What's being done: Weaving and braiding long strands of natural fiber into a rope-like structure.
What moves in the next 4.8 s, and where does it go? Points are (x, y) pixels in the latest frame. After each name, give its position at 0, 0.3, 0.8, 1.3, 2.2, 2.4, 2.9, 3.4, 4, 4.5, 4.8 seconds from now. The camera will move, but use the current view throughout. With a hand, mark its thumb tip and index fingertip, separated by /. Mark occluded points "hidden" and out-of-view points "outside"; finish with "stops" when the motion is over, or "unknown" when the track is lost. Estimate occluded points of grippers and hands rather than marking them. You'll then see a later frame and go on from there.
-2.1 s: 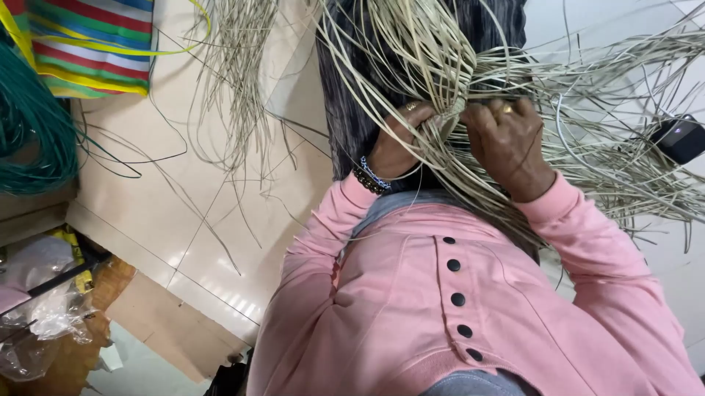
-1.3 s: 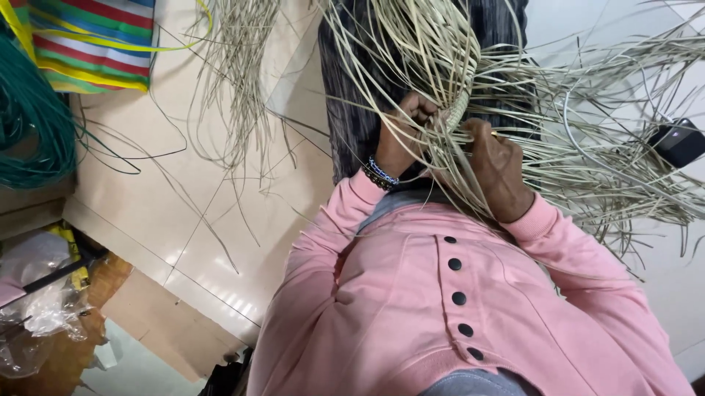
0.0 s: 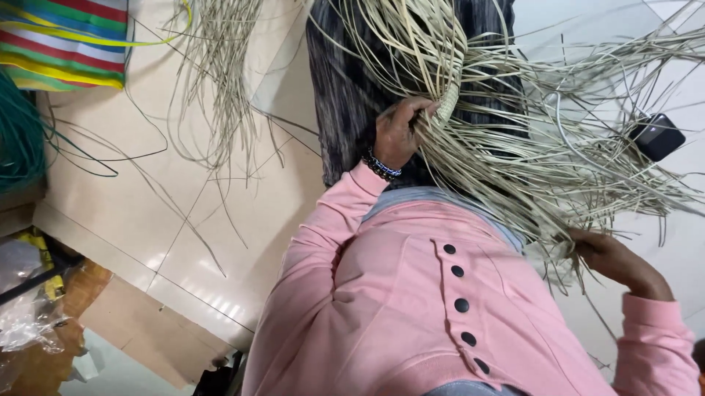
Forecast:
partly braided bundle of pale fiber strands: (447, 103) (447, 104) (450, 111) (448, 113) (439, 119) (443, 117) (447, 121) (448, 108) (447, 96) stops
left hand: (437, 112)/(429, 102) (440, 118)/(431, 104) (448, 129)/(437, 118) (446, 140)/(445, 119) unknown
right hand: (582, 262)/(559, 233) (599, 276)/(598, 280) (606, 191)/(579, 180) (435, 168)/(444, 166) (426, 160)/(423, 157) (418, 150)/(441, 170) (415, 152)/(445, 170) (448, 131)/(442, 114) (449, 119)/(436, 98) (450, 115)/(449, 110) (441, 113)/(451, 109)

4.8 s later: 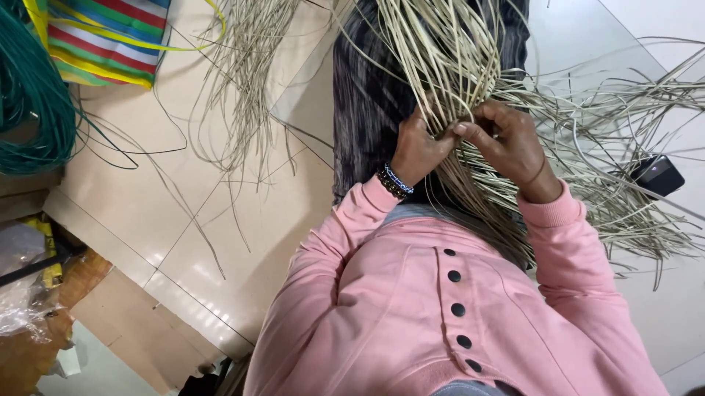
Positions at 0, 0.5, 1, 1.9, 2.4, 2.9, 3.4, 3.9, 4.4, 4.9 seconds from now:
partly braided bundle of pale fiber strands: (467, 114) (473, 126) (477, 128) (467, 129) (471, 129) (471, 127) (466, 125) (466, 125) (472, 127) (471, 119)
left hand: (461, 125)/(444, 95) (449, 119)/(440, 82) (450, 148)/(428, 126) (460, 125)/(423, 160) (443, 138)/(439, 144) (448, 138)/(446, 137) (444, 144)/(447, 132) (444, 142)/(448, 138) (446, 141)/(453, 137) (444, 150)/(450, 142)
right hand: (457, 128)/(467, 125) (374, 245)/(351, 236) (473, 145)/(472, 164) (456, 148)/(453, 157) (464, 139)/(460, 146) (476, 139)/(477, 124) (459, 143)/(455, 139) (458, 153)/(452, 150) (459, 156)/(456, 150) (454, 143)/(454, 132)

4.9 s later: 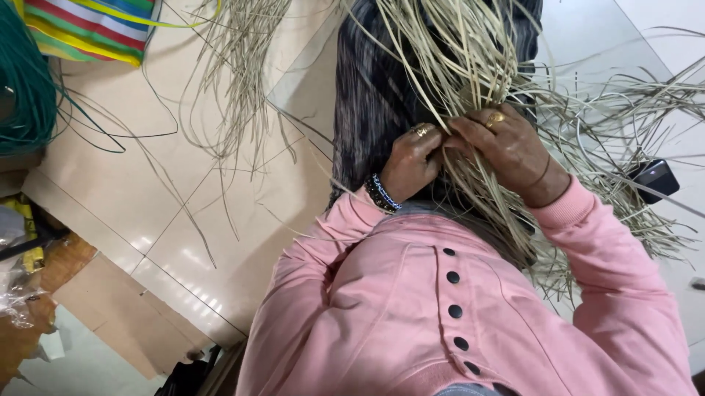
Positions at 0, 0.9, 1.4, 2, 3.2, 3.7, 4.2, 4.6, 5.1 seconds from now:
partly braided bundle of pale fiber strands: (471, 113) (467, 123) (466, 123) (466, 124) (466, 123) (464, 124) (464, 126) (462, 124) (472, 116)
left hand: (442, 145)/(449, 136) (444, 136)/(451, 133) (439, 138)/(448, 137) (442, 139)/(448, 140) (448, 131)/(450, 132) (452, 140)/(449, 133) (450, 141)/(455, 130) (450, 127)/(447, 129) (446, 110)/(454, 111)
right hand: (454, 137)/(454, 126) (460, 147)/(452, 144) (463, 143)/(457, 141) (460, 144)/(460, 146) (478, 124)/(471, 121) (463, 145)/(462, 135) (458, 138)/(459, 133) (453, 169)/(456, 148) (437, 178)/(440, 160)

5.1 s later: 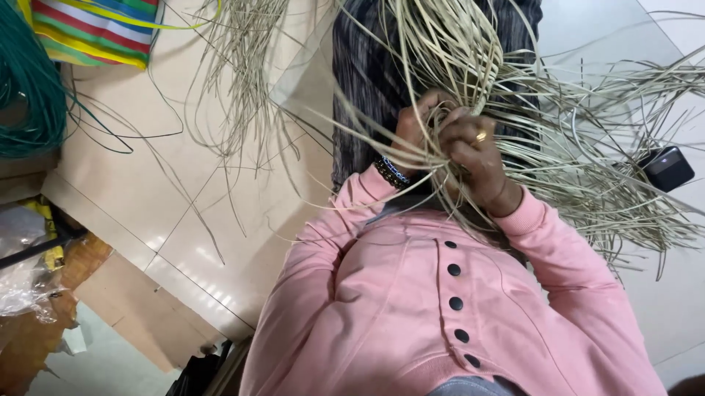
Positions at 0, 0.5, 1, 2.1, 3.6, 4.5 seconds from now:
partly braided bundle of pale fiber strands: (471, 110) (474, 107) (473, 104) (463, 107) (458, 118) (462, 107)
left hand: (445, 105)/(454, 106) (454, 94)/(457, 98) (468, 103)/(464, 103) (457, 105)/(446, 109) unknown
right hand: (436, 173)/(440, 156) (428, 159)/(426, 147) (429, 156)/(432, 146) (589, 306)/(587, 281) (438, 150)/(459, 172) (451, 124)/(438, 109)

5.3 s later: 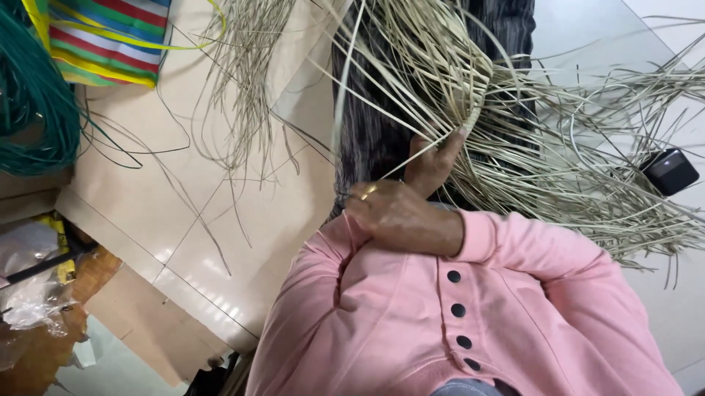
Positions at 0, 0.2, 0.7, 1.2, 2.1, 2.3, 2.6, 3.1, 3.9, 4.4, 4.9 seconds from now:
left hand: (457, 135)/(461, 126) (468, 130)/(459, 120) (439, 243)/(451, 241) (434, 130)/(430, 139) (443, 145)/(449, 137) (442, 139)/(439, 132) (442, 141)/(446, 143) (446, 144)/(449, 144) (442, 139)/(446, 133) (448, 141)/(450, 130) (439, 136)/(448, 133)
right hand: (347, 225)/(351, 211) (324, 271)/(309, 268) (437, 192)/(430, 183) (460, 142)/(464, 159) (454, 140)/(451, 136) (456, 155)/(457, 145) (459, 156)/(454, 156) (454, 141)/(455, 133) (460, 150)/(456, 146) stops

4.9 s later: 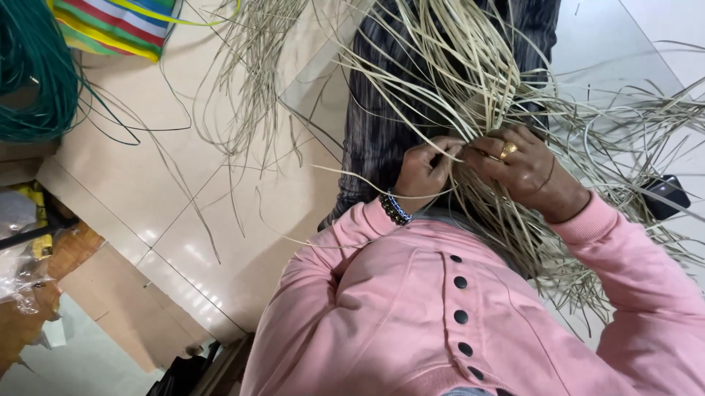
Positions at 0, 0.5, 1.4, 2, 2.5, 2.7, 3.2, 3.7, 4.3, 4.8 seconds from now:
right hand: (472, 162)/(468, 158) (509, 138)/(493, 129) (453, 156)/(445, 157) (518, 139)/(534, 143) (474, 163)/(467, 156) (472, 164)/(465, 155) (469, 157)/(464, 149) (465, 163)/(464, 157) (466, 149)/(464, 146) (469, 141)/(467, 137)

